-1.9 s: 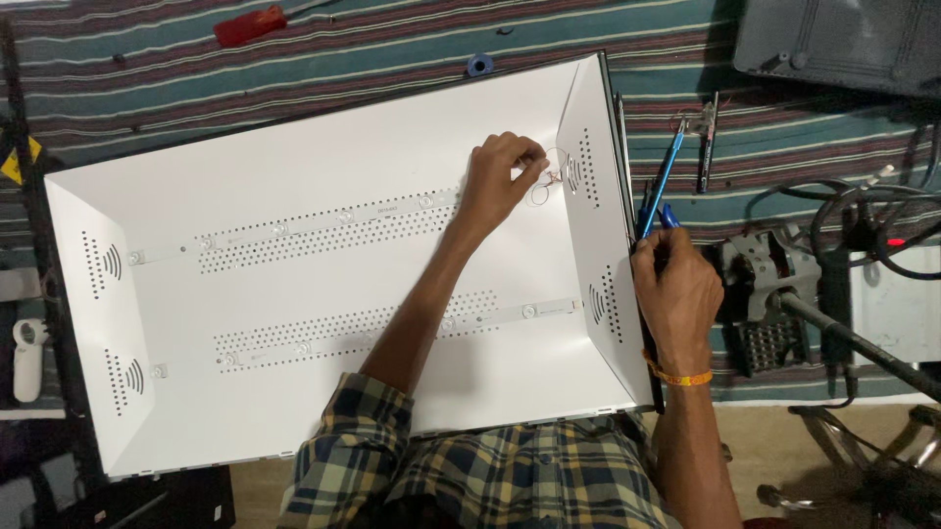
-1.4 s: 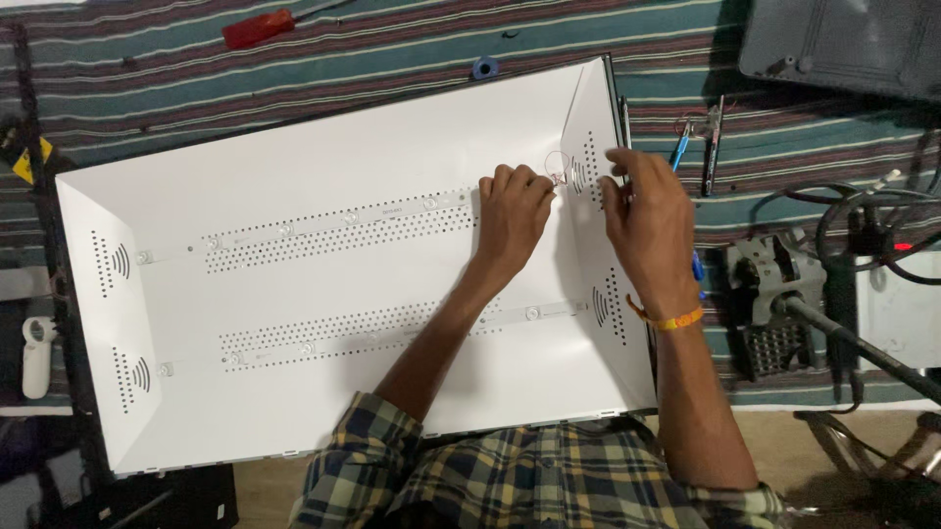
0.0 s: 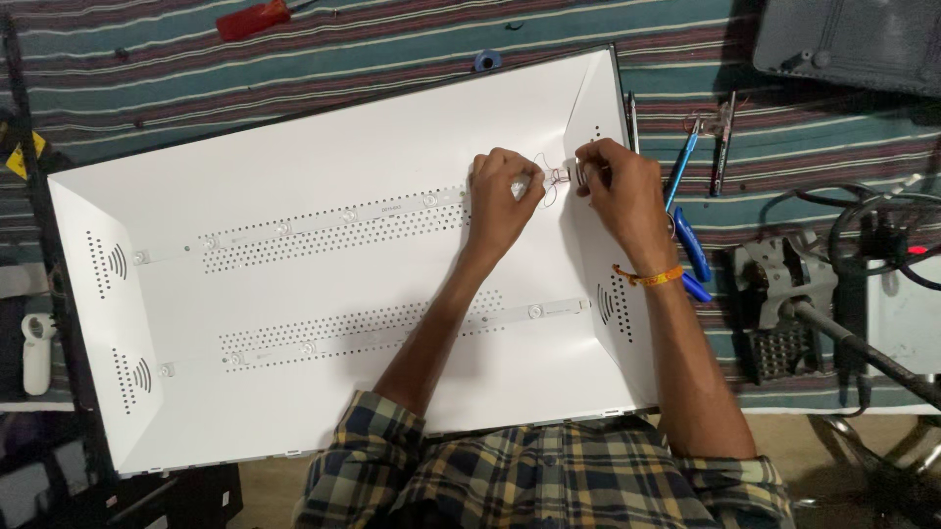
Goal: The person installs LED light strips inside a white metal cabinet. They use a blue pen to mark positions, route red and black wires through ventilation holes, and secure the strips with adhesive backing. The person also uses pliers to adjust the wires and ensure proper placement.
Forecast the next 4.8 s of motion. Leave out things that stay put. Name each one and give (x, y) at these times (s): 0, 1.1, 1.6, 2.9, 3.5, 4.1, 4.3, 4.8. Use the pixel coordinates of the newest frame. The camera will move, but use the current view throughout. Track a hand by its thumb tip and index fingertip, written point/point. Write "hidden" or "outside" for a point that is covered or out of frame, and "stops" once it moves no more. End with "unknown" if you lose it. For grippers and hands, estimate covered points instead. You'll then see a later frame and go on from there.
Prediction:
thin red and black wires: (551, 179) (560, 181) (550, 184) (548, 179) (543, 178) (509, 165) (507, 148) (528, 156)
left hand: (541, 177)/(537, 176) (550, 179)/(552, 175) (542, 185)/(544, 178) (544, 208)/(522, 203) (536, 179)/(512, 195) (462, 140)/(459, 158) (452, 98)/(459, 108) (539, 176)/(532, 175)
right hand: (587, 163)/(582, 154) (663, 159)/(662, 145) (610, 239)/(659, 194) (623, 251)/(642, 225) (625, 250)/(645, 223) (625, 247)/(642, 221) (625, 247)/(641, 222) (580, 193)/(578, 178)

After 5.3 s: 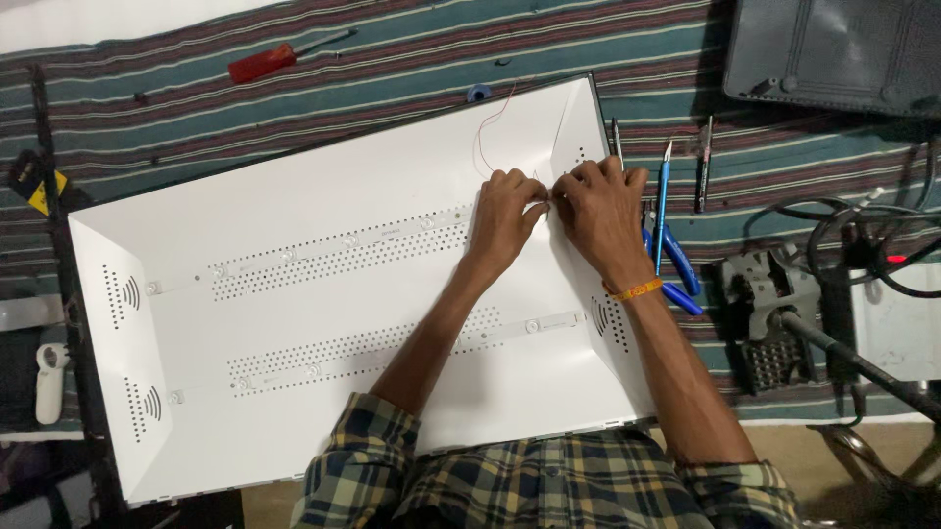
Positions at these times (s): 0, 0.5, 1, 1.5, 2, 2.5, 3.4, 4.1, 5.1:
thin red and black wires: (488, 159) (489, 163) (490, 163) (549, 211) (542, 206) (542, 211) (534, 208) (527, 201) (525, 198)
left hand: (546, 206)/(545, 197) (539, 209)/(543, 195) (542, 210)/(547, 197) (545, 211)/(548, 201) (547, 192)/(543, 187) (546, 185)/(542, 182) (542, 188)/(539, 186) (524, 217)/(515, 221) (533, 213)/(530, 219)
right hand: (558, 199)/(559, 193) (543, 209)/(550, 204) (547, 205)/(557, 194) (538, 227)/(556, 207) (536, 236)/(546, 230) (525, 269)/(528, 245) (501, 279)/(502, 244) (516, 264)/(516, 254) (546, 215)/(540, 204)

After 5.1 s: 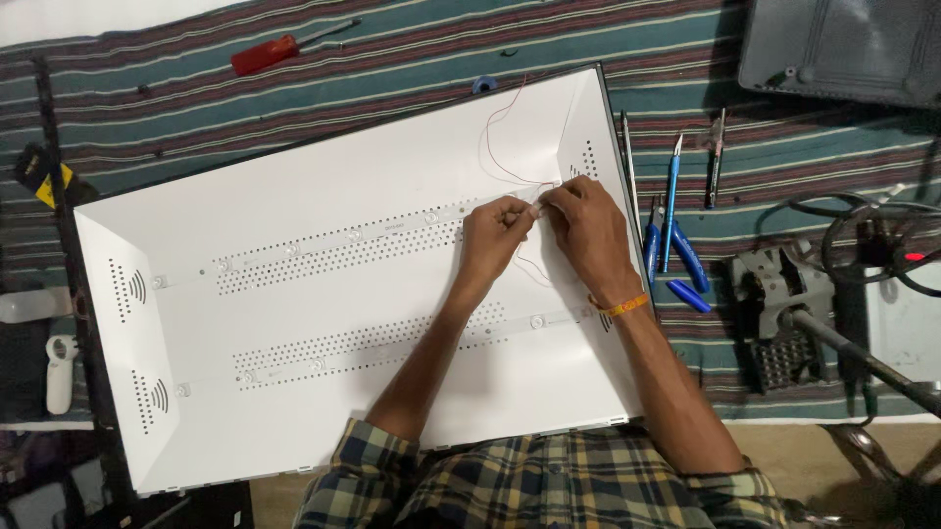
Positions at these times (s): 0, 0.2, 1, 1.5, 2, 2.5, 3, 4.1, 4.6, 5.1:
thin red and black wires: (529, 191) (531, 205) (542, 198) (543, 196) (544, 189) (541, 186) (549, 194) (543, 191) (517, 178) (536, 189)
left hand: (538, 206)/(535, 213) (525, 218)/(515, 215) (538, 192)/(530, 196) (540, 197)/(534, 196) (551, 195)/(542, 192) (529, 186)/(534, 180) (533, 194)/(533, 190) (548, 223)/(542, 220) (600, 205)/(600, 163) (621, 234)/(626, 220)
right hand: (551, 209)/(544, 197) (564, 212)/(557, 198) (574, 227)/(558, 210) (573, 205)/(569, 191) (555, 197)/(564, 187) (548, 197)/(559, 203) (680, 183)/(674, 198) (624, 219)/(640, 183) (649, 188)/(658, 177) (661, 201)/(662, 193)

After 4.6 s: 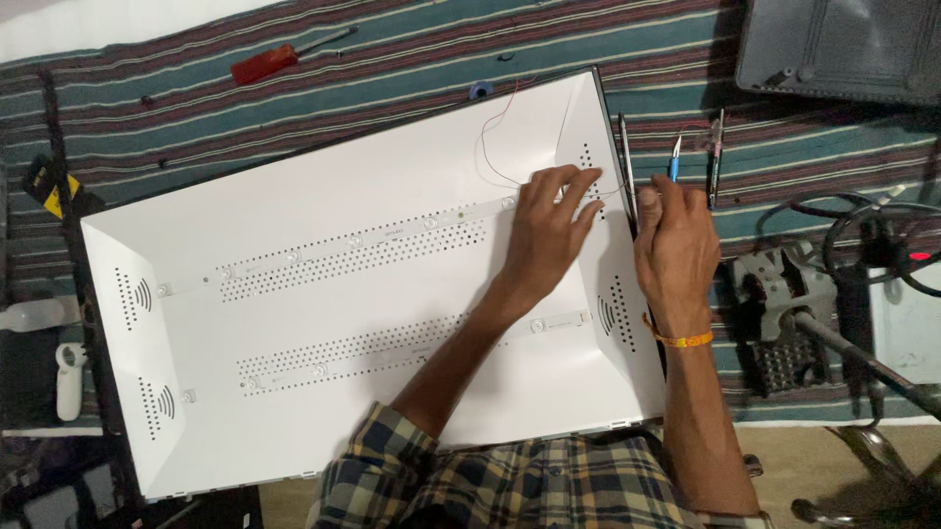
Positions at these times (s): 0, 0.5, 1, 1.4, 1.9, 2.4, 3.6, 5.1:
thin red and black wires: (515, 181) (535, 192) (531, 189) (549, 205) (546, 211) (548, 211) (551, 187) (577, 187)
left hand: (599, 207)/(598, 165) (620, 237)/(625, 222) (574, 220)/(579, 195) (546, 202)/(546, 191) (537, 198)/(537, 197) (539, 201)/(541, 197) (542, 163)/(544, 164) (573, 196)/(574, 187)
right hand: (648, 190)/(657, 178) (660, 204)/(661, 196) (580, 210)/(592, 189) (599, 215)/(608, 201) (639, 235)/(643, 229) (608, 251)/(624, 224) (640, 310)/(665, 282) (589, 188)/(587, 195)

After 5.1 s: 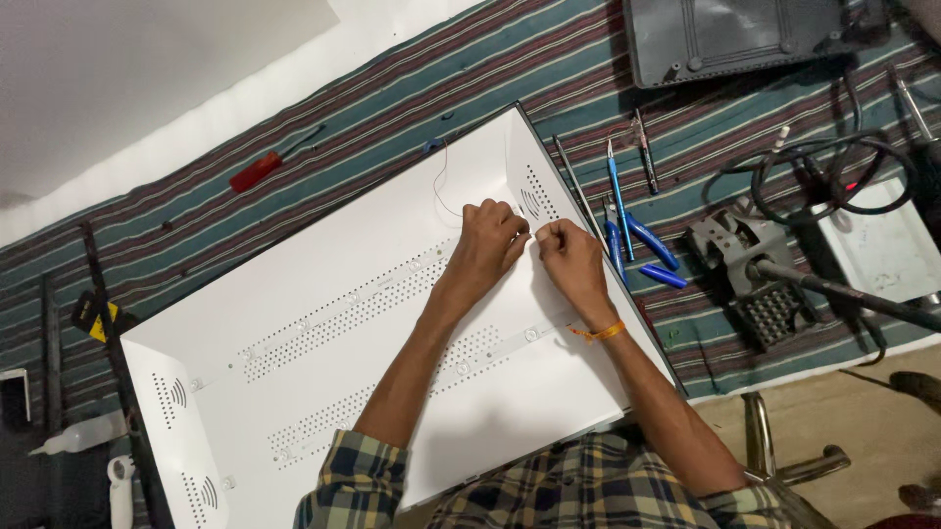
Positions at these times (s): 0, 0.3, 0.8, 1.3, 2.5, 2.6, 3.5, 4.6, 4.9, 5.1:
thin red and black wires: (523, 232) (511, 223) (513, 224) (516, 223) (512, 207) stops
left hand: (527, 239)/(525, 231) (506, 214)/(503, 215) (498, 208)/(502, 208) (513, 209)/(513, 208) (626, 337)/(624, 322) (621, 339)/(620, 325) (584, 234)/(563, 256) (601, 244)/(583, 264) stops
right hand: (541, 229)/(542, 234) (569, 238)/(569, 232) (625, 273)/(626, 266) (625, 283)/(626, 276) (699, 419)/(688, 393) (699, 412)/(688, 389) (581, 359)/(583, 342) (619, 249)/(625, 238) (647, 296)/(661, 285) (659, 328)/(677, 316)

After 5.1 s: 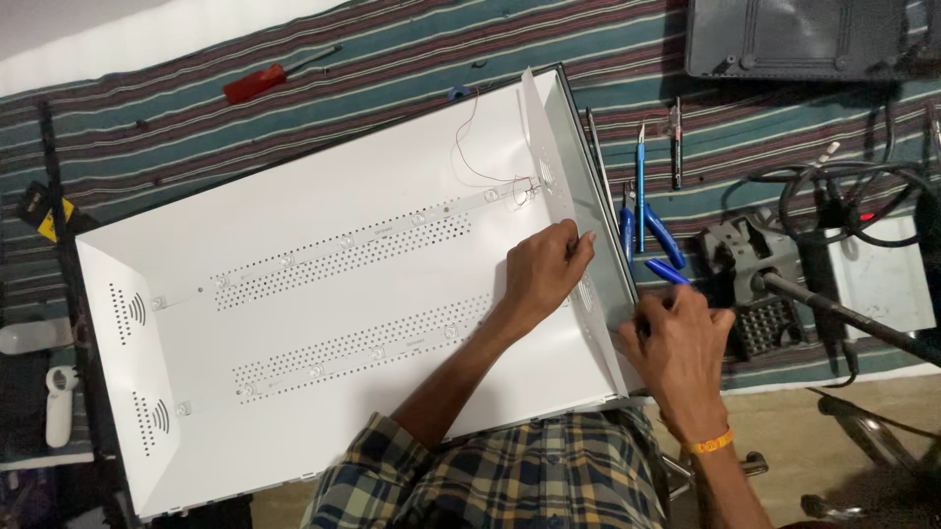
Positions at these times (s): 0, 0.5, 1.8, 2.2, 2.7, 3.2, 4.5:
thin red and black wires: (512, 184) (512, 184) (522, 189) (527, 193) (538, 184) (541, 182) (554, 207)
left hand: (593, 236)/(570, 255) (593, 237)/(574, 254) (506, 116)/(507, 113) (518, 168)/(514, 166) (517, 176)/(525, 171) (523, 179)/(531, 175) (510, 206)/(517, 201)
right hand: (623, 327)/(642, 318) (631, 358)/(645, 354) (637, 354)/(641, 327) (635, 346)/(639, 322) (628, 337)/(634, 317) (586, 275)/(612, 245) (540, 284)/(551, 270)

